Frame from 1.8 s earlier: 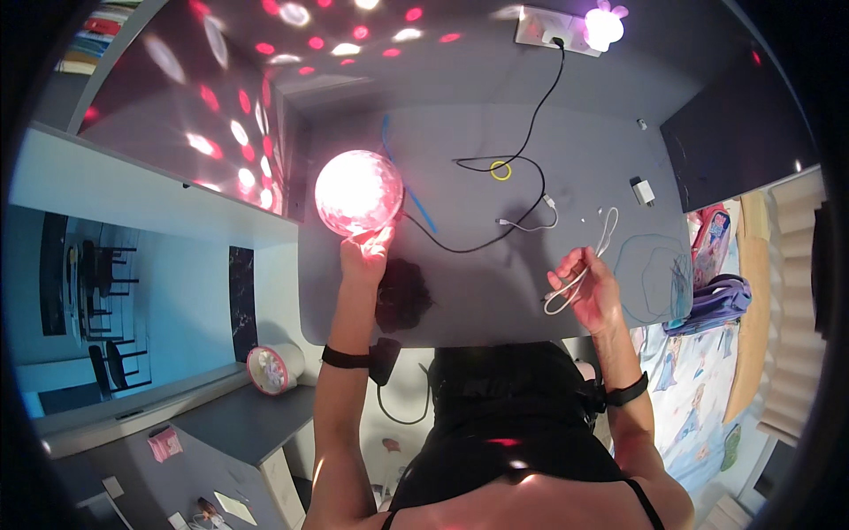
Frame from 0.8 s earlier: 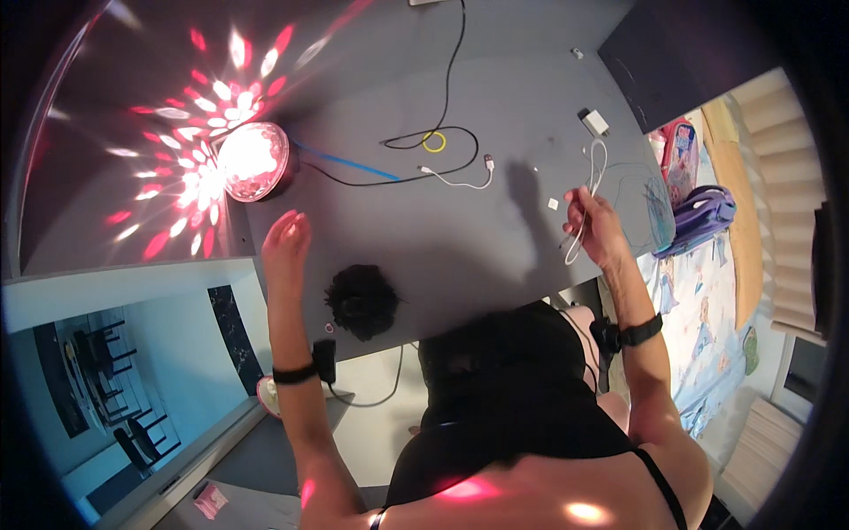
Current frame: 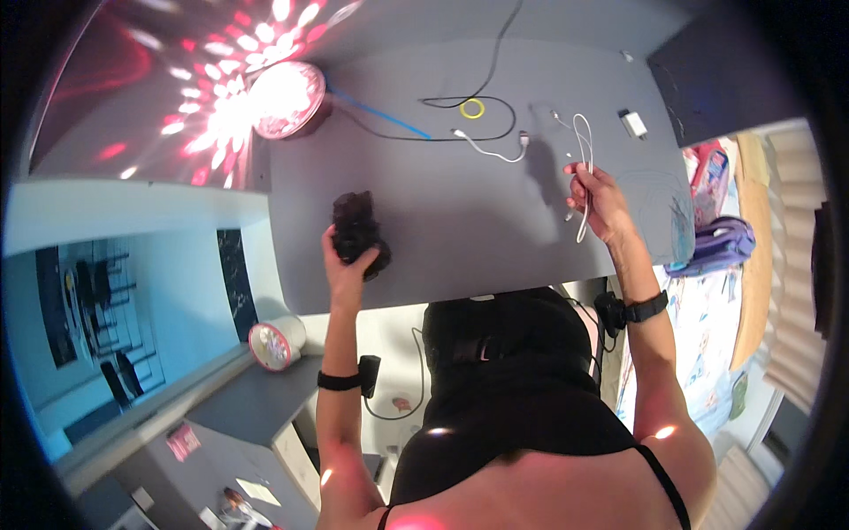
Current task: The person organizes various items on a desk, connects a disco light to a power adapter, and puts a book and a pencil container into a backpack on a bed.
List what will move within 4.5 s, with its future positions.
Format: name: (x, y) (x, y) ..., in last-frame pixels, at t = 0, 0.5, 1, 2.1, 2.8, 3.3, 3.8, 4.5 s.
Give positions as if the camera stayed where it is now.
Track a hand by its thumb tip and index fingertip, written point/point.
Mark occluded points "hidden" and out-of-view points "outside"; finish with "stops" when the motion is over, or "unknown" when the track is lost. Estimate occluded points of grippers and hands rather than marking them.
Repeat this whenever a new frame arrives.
long white USB cable: (584, 176) (594, 179) (572, 149) (594, 142) (594, 142) (594, 142) (571, 146) (574, 156)
black frilly scrunchie: (357, 233) (409, 172) (365, 186) stops
white power adapter with black cord: outside outside outside outside (415, 117) (321, 82) (357, 86) (358, 85)
black power cable: (475, 109) (475, 109) (475, 109) (475, 109) (510, 103) (445, 122) (450, 121) (457, 115)
short white USB cable: (495, 151) (495, 151) (495, 151) (495, 151) (495, 151) (495, 151) (495, 151) (513, 148)
left hand: (376, 250)/(346, 224) (411, 197)/(382, 155) (372, 214)/(333, 181) (375, 252)/(352, 234) (432, 174)/(404, 142) (323, 82)/(332, 82) (363, 89)/(357, 93) (500, 161)/(501, 151)
right hand: (580, 164)/(567, 171) (579, 170)/(575, 173) (566, 136)/(577, 127) outside (429, 121)/(423, 85) (547, 223)/(544, 211) (567, 200)/(576, 197) (563, 180)/(578, 177)

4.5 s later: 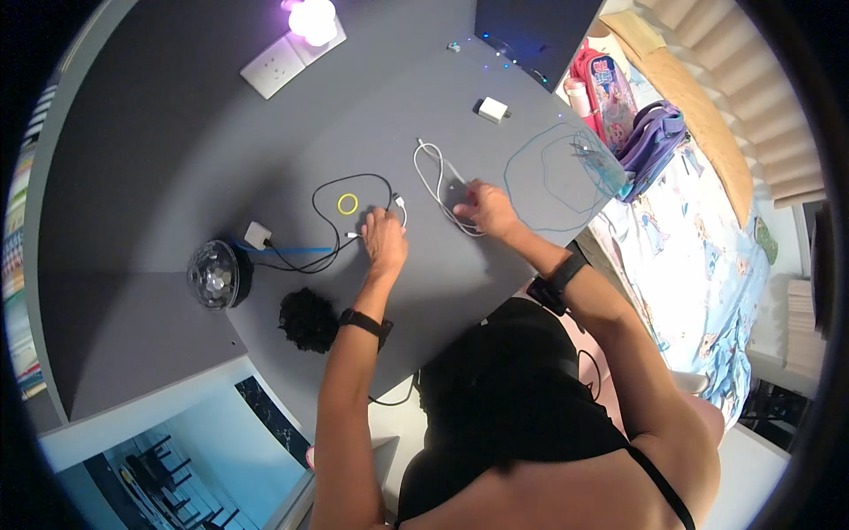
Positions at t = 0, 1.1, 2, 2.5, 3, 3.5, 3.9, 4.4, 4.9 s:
long white USB cable: (447, 189) (397, 254) (287, 339) (282, 351) (266, 328) (270, 322) (341, 298) (401, 221) (353, 195)
black power cable: (340, 219) (340, 219) (340, 219) (340, 219) (340, 219) (340, 219) (340, 219) (338, 220) (322, 194)
short white USB cable: (394, 219) (382, 262) (323, 367) (321, 376) hidden hidden hidden hidden hidden
left hand: (399, 229)/(394, 221) (385, 242)/(403, 244) (295, 339)/(308, 344) (287, 345)/(302, 347) (282, 329)/(296, 333) (301, 322)/(313, 325) (328, 261)/(346, 261) (348, 259)/(328, 237) (277, 210)/(278, 209)
right hand: (459, 210)/(472, 196) (445, 313)/(422, 288) (363, 206)/(362, 201) (369, 218)/(362, 213) unknown

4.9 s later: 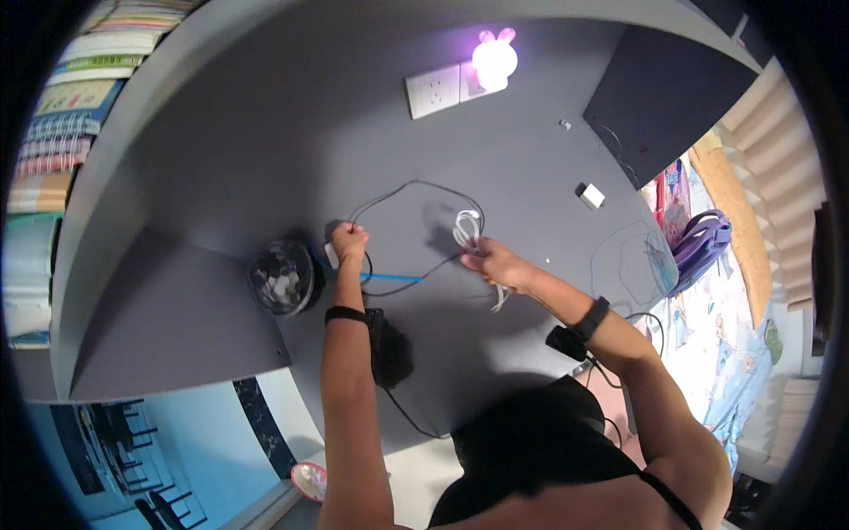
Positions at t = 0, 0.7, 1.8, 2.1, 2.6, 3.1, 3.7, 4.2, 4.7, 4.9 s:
long white USB cable: (474, 245) (376, 235) (398, 237) stops
white USB charger block: (592, 196) (592, 196) (483, 282) (386, 248) (362, 231) stops
fairy lights with small battery box: (565, 125) (565, 125) (565, 125) (565, 125) (565, 125) (565, 125) (565, 125) (562, 131) (628, 226) (629, 243)
left hand: (357, 227)/(358, 226) (340, 320)/(338, 310) (473, 270)/(469, 270) (393, 245)/(382, 244) (379, 233)/(359, 227) (400, 258)/(394, 249) (492, 296)/(483, 288) (482, 301)/(477, 295) (615, 237)/(603, 213) (609, 252)/(599, 231)
right hand: (462, 257)/(460, 253) (369, 246)/(384, 228) (504, 291)/(491, 258) (548, 275)/(543, 256) (600, 296)/(597, 285) (630, 246)/(628, 230) (570, 152)/(566, 139) (559, 143)/(559, 142) (622, 214)/(616, 220) (627, 235)/(620, 227)

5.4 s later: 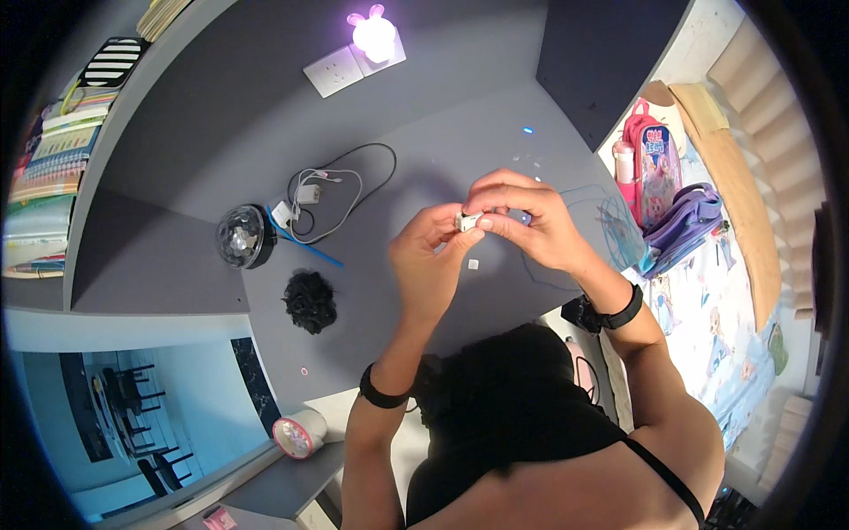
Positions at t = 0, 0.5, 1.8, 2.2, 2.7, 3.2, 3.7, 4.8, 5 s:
fairy lights with small battery box: (468, 220) (468, 203) (466, 191) (477, 195) (475, 203) (478, 191) (533, 101) (516, 84) (516, 84)
small white square scrap: (474, 264) (474, 264) (474, 264) (474, 264) (474, 264) (474, 264) (474, 264) (454, 288) (376, 334)
left hand: (477, 228)/(465, 210) (472, 217)/(463, 195) (459, 202)/(460, 189) (469, 207)/(473, 192) (459, 207)/(467, 199) (457, 212)/(465, 202) (389, 302)/(393, 295) (457, 288)/(452, 285) (378, 330)/(374, 329)
right hand: (485, 222)/(476, 211) (504, 227)/(492, 177) (488, 215)/(480, 179) (491, 208)/(489, 187) (487, 218)/(485, 195) (495, 188)/(495, 182) (531, 95)/(535, 97) (461, 207)/(461, 195) (452, 220)/(453, 205)

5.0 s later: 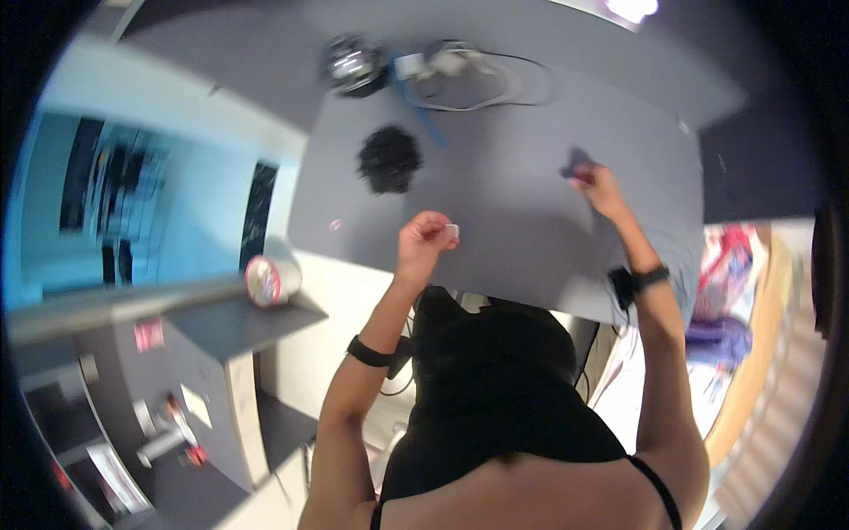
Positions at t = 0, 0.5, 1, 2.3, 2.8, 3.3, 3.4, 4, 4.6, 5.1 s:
gray desk drawer: hidden hidden hidden hidden (579, 283) (564, 289) (564, 296) (558, 374) (567, 373) (590, 297)
left hand: (451, 229)/(448, 225) (260, 277)/(259, 278) (234, 288)/(237, 288) (347, 261)/(356, 230) (377, 257)/(391, 216) (374, 260)/(387, 218) (373, 261)/(389, 220) (373, 255)/(388, 217) (380, 259)/(395, 219) (400, 312)/(416, 303)
right hand: (573, 182)/(580, 172) (441, 183)/(450, 175) (366, 228)/(371, 215) (529, 280)/(529, 277) (520, 265)/(520, 264) (512, 285)/(511, 282) (509, 294)/(507, 292) (519, 392)/(520, 388) (538, 374)/(539, 370) (543, 333)/(545, 321)

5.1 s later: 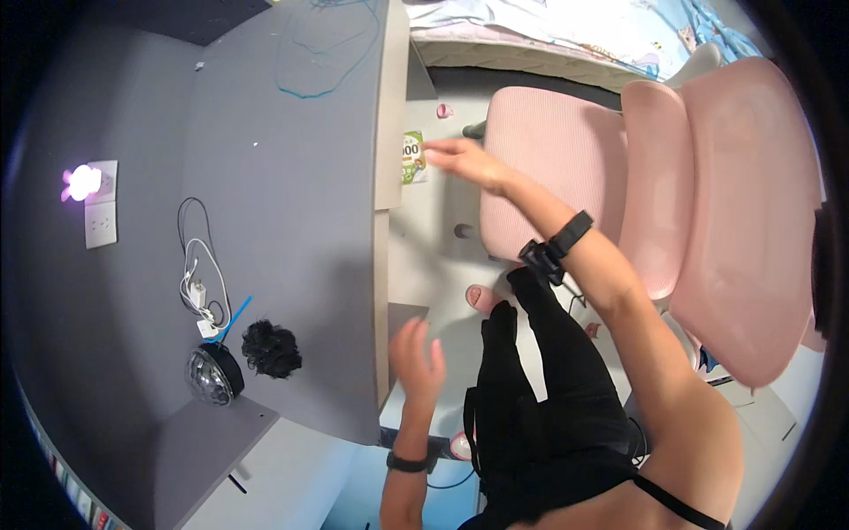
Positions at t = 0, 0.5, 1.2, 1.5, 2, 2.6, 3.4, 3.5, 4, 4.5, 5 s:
small pink keychain toy: (444, 111) (444, 111) (444, 111) (444, 120) (397, 193) (416, 185) (435, 191) (439, 193) (471, 203) (353, 338) (302, 337)
green book marked 3000: (413, 156) (413, 156) (413, 156) (413, 156) (395, 171) (436, 175) (474, 174) (468, 178) (520, 213) (334, 235) (249, 270)
left hand: (438, 339)/(421, 322) (446, 208)/(440, 209) (453, 128)/(447, 116) (444, 125)/(440, 124) (396, 178)/(373, 178) (423, 180)/(422, 179) (464, 172)/(464, 171) (451, 179)/(451, 179) (475, 231)/(470, 226) (345, 275)/(347, 260) (276, 281)/(285, 268)
right hand: (437, 147)/(431, 146) (568, 120)/(582, 101) (572, 135)/(588, 117) unknown

